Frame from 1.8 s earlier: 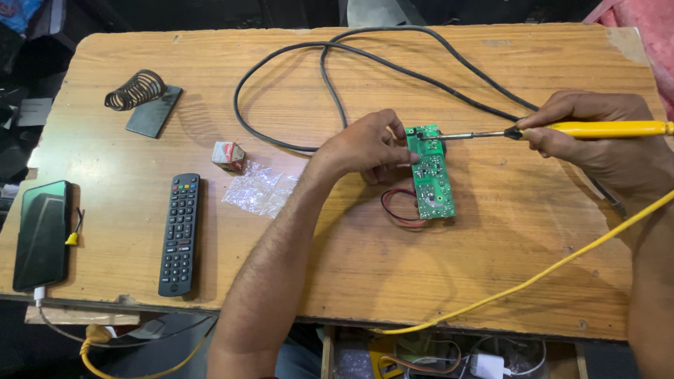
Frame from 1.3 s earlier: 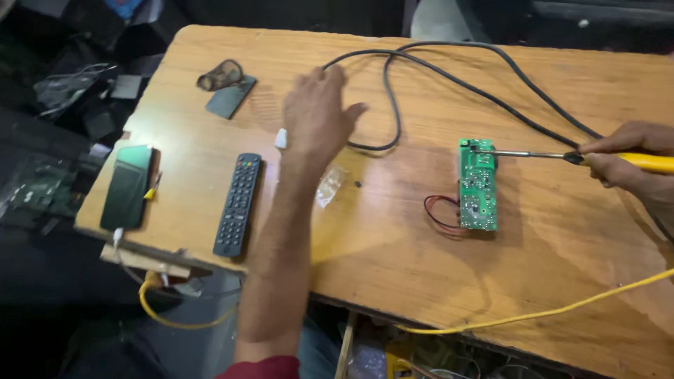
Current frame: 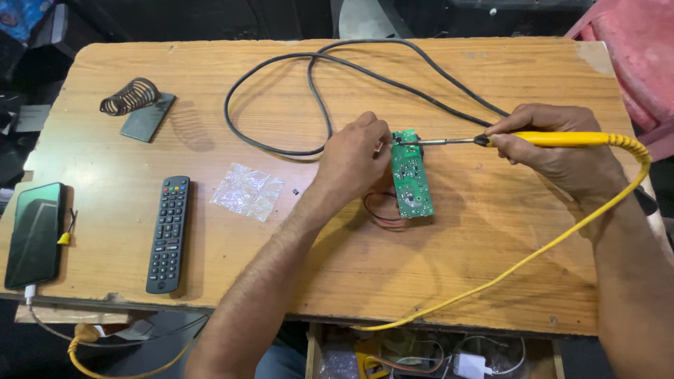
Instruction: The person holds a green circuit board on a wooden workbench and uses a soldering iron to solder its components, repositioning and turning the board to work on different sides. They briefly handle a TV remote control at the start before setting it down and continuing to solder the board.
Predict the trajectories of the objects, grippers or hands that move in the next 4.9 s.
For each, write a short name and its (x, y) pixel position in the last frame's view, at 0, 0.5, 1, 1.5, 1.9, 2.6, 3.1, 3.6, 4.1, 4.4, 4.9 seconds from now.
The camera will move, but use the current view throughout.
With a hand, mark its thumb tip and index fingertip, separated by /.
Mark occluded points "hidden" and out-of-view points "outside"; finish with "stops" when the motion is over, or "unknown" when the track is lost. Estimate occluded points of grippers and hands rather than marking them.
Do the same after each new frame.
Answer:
yellow soldering iron: (521, 139) (524, 139) (524, 139) (524, 139) (524, 139) (527, 135) (538, 133) (555, 127) (562, 126) (564, 125) (543, 109)
left hand: (386, 147)/(384, 142) (389, 146)/(386, 142) (390, 146)/(387, 143) (391, 144)/(389, 142) (379, 141)/(377, 125) (390, 146)/(387, 131) (302, 124)/(300, 122) (372, 119)/(368, 111) (386, 128)/(384, 126) (363, 119)/(357, 104) (380, 114)/(370, 117)
right hand: (495, 141)/(491, 134) (496, 141)/(491, 134) (496, 139)/(492, 133) (497, 139)/(493, 133) (496, 140)/(492, 134) (500, 136)/(497, 129) (511, 131)/(506, 127) (536, 121)/(531, 117) (541, 118)/(535, 114) (541, 116)/(535, 113) (540, 86)/(534, 103)

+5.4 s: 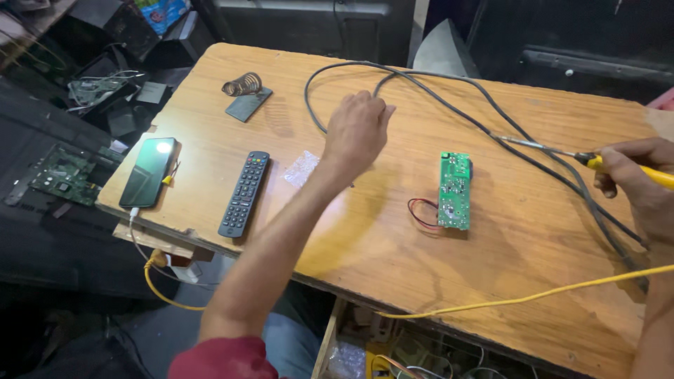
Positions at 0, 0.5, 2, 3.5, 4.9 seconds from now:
green circuit board: (455, 191) (458, 182) (459, 156) stops
yellow soldering iron: (616, 166) (650, 160) (592, 213) (584, 221) (583, 216)
left hand: (396, 104)/(380, 116) (462, 209)/(440, 176) (442, 176)/(451, 142) stops
right hand: (609, 150)/(605, 160) (630, 150)/(635, 149) (569, 194)/(570, 186) (564, 218)/(572, 206) (564, 206)/(572, 199)

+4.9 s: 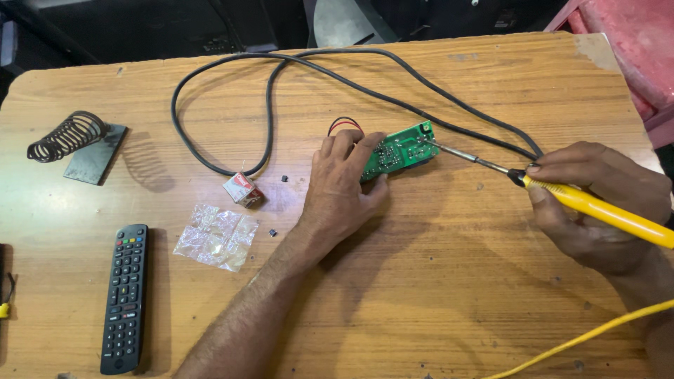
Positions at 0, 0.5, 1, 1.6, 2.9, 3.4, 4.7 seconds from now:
green circuit board: (394, 154) (394, 153) (393, 154) (394, 153) (383, 157) (417, 194) (412, 220)
yellow soldering iron: (561, 193) (566, 191) (561, 191) (569, 190) (672, 303) outside (495, 210)
left hand: (382, 180)/(379, 133) (383, 179)/(380, 133) (382, 179)/(379, 133) (383, 179)/(380, 134) (393, 186)/(363, 144) (443, 254)/(416, 195) (277, 227)/(275, 222)
right hand: (535, 183)/(543, 175) (538, 185)/(545, 175) (530, 179)/(539, 171) (536, 188)/(544, 170) (647, 275)/(659, 259) outside (458, 213)/(461, 195)

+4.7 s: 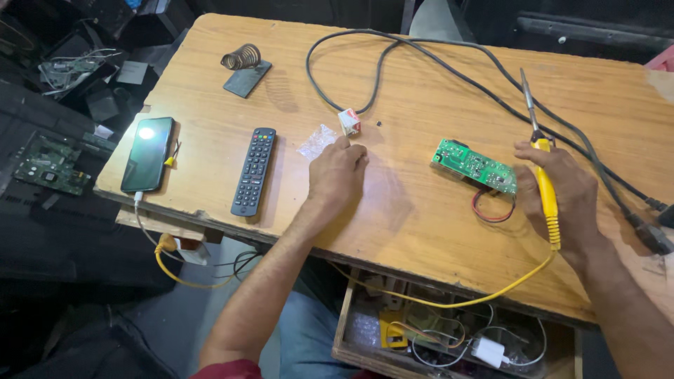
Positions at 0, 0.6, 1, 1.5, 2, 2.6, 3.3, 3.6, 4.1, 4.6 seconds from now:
yellow soldering iron: (543, 168) (515, 130) (509, 140) (506, 143) (506, 144) (502, 147) (499, 160) stops
tiny black chip: hidden hidden (462, 134) (472, 139) (472, 138) (470, 143) (436, 138) (439, 145) (441, 150) (438, 145)
left hand: (365, 160)/(363, 157) (424, 138)/(421, 139) (454, 129)/(460, 128) (463, 137)/(473, 134) (462, 138)/(472, 135) (464, 141)/(475, 138) (430, 139)/(435, 133) (434, 149)/(440, 142) (437, 150)/(440, 150) (434, 146)/(439, 145)
right hand: (514, 169)/(521, 152) (491, 127)/(490, 120) (476, 149)/(485, 132) (476, 148)/(481, 135) (477, 148)/(481, 135) (473, 155)/(479, 141) (473, 187)/(484, 156) stops

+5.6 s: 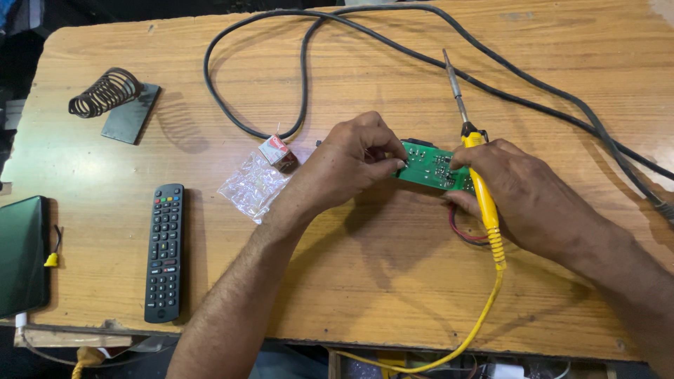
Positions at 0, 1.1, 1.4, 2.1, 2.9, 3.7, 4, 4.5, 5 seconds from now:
yellow soldering iron: (476, 168) (474, 162) (474, 161) (565, 121) (591, 173) (581, 172) (577, 162) (570, 164) (569, 168)
tiny black chip: (405, 164) (403, 161) (401, 160) (398, 161) (399, 158) stops
left hand: (400, 166)/(402, 159) (400, 161)/(402, 157) (399, 161)/(399, 157) (391, 165)/(395, 159) (396, 160)/(395, 153) (394, 156)/(395, 148) stops
right hand: (452, 201)/(460, 161) (451, 197)/(458, 155) (449, 195)/(457, 155) (528, 135)/(521, 103) (578, 166)/(569, 154) (564, 175)/(557, 164) (561, 165)/(552, 162) (554, 166)/(544, 160) (557, 172)/(542, 159)

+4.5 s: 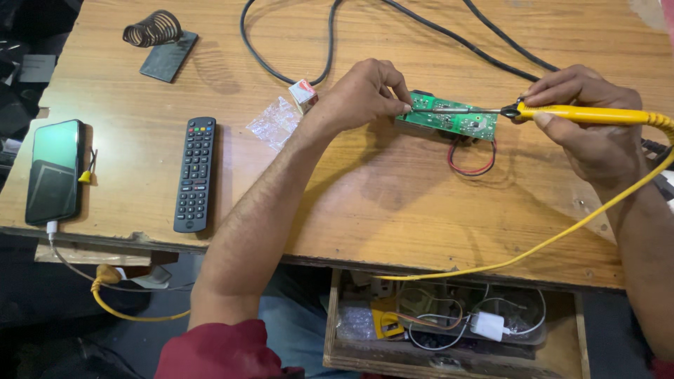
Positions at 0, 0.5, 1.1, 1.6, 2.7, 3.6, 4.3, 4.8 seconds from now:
yellow soldering iron: (553, 113) (551, 114) (553, 96) (550, 112) (538, 137) (561, 126) (545, 131) (538, 136)
right hand: (540, 115)/(532, 110) (542, 118)/(530, 107) (536, 89)/(529, 88) (531, 102)/(527, 103) (517, 134)/(521, 122) (544, 113)/(545, 112) (529, 123)/(527, 117) (521, 129)/(521, 123)

